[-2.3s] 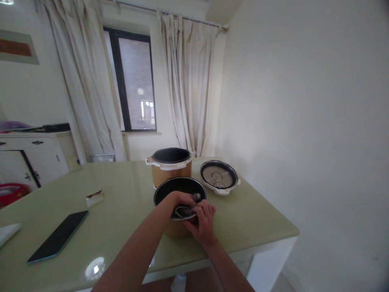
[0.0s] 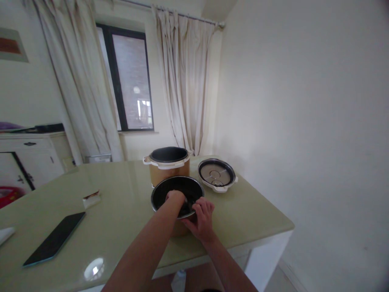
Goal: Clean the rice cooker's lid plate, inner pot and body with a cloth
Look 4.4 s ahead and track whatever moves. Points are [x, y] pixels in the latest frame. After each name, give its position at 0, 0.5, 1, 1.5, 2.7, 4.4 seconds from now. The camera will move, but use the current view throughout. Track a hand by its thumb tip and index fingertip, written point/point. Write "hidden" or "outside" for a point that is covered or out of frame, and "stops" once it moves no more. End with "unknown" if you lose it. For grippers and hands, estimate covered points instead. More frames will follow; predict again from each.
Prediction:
gold inner pot with black lining: [177, 204] [177, 204] [180, 202] [175, 207] [175, 205] [190, 205]
gray and white cloth: [185, 208] [183, 209] [179, 210] [174, 212] [171, 207] [191, 212]
right hand: [182, 219]/[190, 209] [183, 220]/[191, 210] [182, 219]/[191, 211] [180, 222]/[190, 210] [182, 218]/[188, 207] [189, 206]/[183, 206]

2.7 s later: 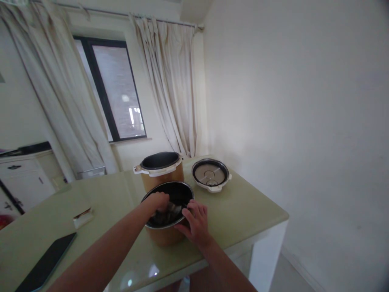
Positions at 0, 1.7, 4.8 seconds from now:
gold inner pot with black lining: [168, 212] [186, 209] [181, 203]
gray and white cloth: [167, 214] [188, 216] [187, 234]
left hand: [166, 212]/[167, 208] [163, 197]/[169, 186] [199, 203]/[193, 217]
right hand: [176, 224]/[182, 212] [185, 210]/[179, 211] [187, 233]/[195, 219]

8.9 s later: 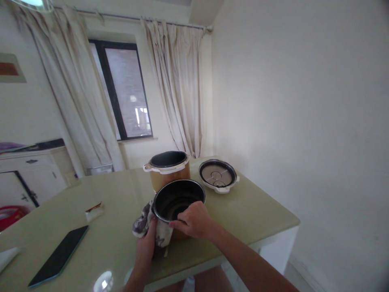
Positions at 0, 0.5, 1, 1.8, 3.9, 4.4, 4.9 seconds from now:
gold inner pot with black lining: [179, 208] [174, 218] [173, 216] [177, 208] [177, 213] [179, 214] [181, 218]
gray and white cloth: hidden [152, 196] [138, 226] [164, 243] hidden [148, 205] [149, 211]
right hand: [170, 225]/[183, 223] [173, 244]/[189, 233] [169, 242]/[185, 231] [164, 228]/[180, 224] [179, 234]/[192, 223] [170, 239]/[183, 227] [172, 243]/[188, 233]

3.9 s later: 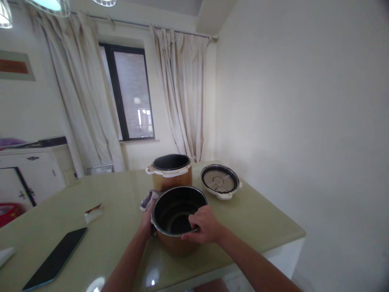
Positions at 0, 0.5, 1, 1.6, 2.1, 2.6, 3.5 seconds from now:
gold inner pot with black lining: [180, 218] [182, 220] [183, 223] [188, 216] [193, 210] [192, 211] [191, 214]
gray and white cloth: hidden [149, 209] [150, 215] [152, 230] [155, 236] [160, 224] [168, 188]
right hand: [182, 241]/[194, 229] [172, 246]/[185, 234] [174, 250]/[190, 240] [172, 237]/[186, 233] [179, 224]/[187, 222] [177, 232]/[187, 227] [193, 204]/[194, 191]

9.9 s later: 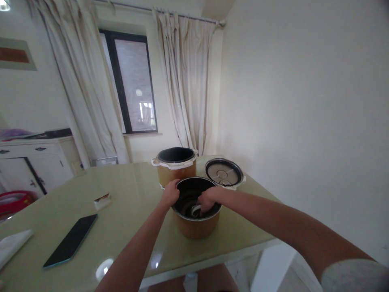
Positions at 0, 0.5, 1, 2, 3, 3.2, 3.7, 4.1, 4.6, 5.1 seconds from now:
gray and white cloth: [199, 210] [194, 207] [191, 212] hidden [189, 210] [183, 205] [194, 198] [167, 200] [160, 214] [172, 219]
left hand: [178, 188]/[182, 180] [178, 185]/[181, 180] [181, 185]/[183, 181] [172, 185]/[177, 181] [191, 208]/[190, 206] [189, 208]/[189, 207] [190, 205]/[196, 198] [171, 194]/[165, 187] [161, 202]/[156, 195] [174, 199]/[170, 192]
right hand: [196, 214]/[198, 210] [184, 202]/[183, 204] [180, 210]/[177, 211] unknown

